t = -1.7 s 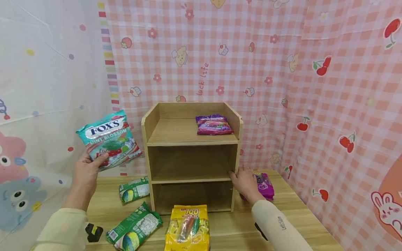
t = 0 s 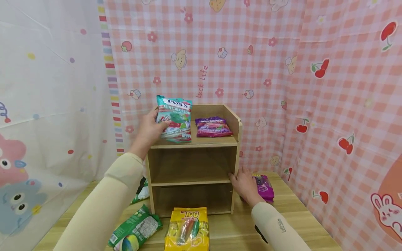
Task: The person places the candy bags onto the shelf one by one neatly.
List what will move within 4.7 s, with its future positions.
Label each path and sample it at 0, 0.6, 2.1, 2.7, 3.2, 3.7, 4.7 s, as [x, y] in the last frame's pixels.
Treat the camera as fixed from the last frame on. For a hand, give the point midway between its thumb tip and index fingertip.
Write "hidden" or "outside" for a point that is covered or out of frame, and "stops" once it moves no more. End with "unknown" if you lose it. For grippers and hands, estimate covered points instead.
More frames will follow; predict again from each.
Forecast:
teal Fox's mint candy bag: [174, 119] [176, 134] [170, 131] stops
left hand: [166, 114] [178, 130] [180, 142] stops

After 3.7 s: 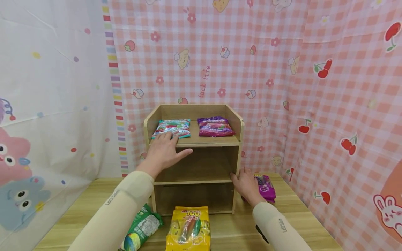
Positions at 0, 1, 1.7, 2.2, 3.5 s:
left hand: [185, 141] [185, 141] [184, 137] [179, 133] [122, 138]

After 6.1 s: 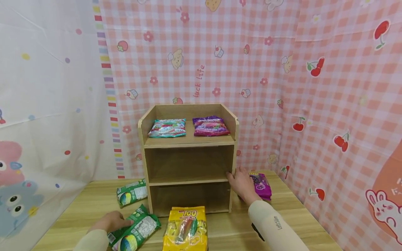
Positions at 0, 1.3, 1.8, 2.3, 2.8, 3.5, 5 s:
green Fox's Spring Tea candy bag: [133, 230] [110, 214] [105, 202] [116, 205] [123, 220] stops
left hand: [130, 218] [107, 199] [102, 192] [120, 197] [120, 202] [110, 215] [114, 216]

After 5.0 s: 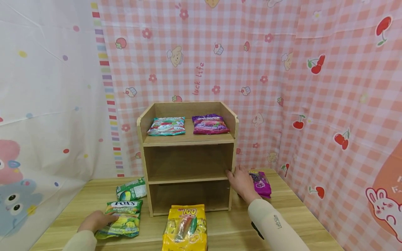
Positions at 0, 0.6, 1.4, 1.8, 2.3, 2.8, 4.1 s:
green Fox's Spring Tea candy bag: [121, 219] [124, 218] [125, 219] [124, 211] [127, 199] [123, 189] [139, 175]
left hand: [114, 214] [117, 217] [120, 216] [120, 208] [122, 200] [119, 193] [136, 180]

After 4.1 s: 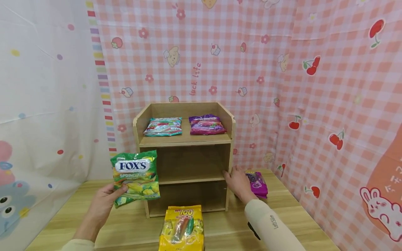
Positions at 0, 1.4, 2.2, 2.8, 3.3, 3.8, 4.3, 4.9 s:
green Fox's Spring Tea candy bag: [135, 176] [165, 174] [166, 175] [166, 175] [166, 175] [166, 172] stops
left hand: [133, 181] [157, 178] [154, 171] [166, 180] [169, 185] [168, 180] [171, 178] [173, 183]

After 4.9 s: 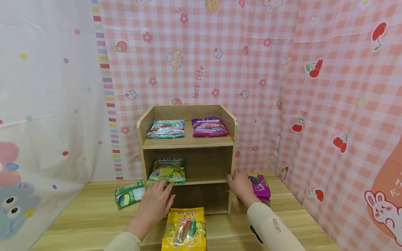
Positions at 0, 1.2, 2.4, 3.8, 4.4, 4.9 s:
left hand: [175, 185] [178, 183] [178, 177] [148, 165] [147, 171] [148, 175]

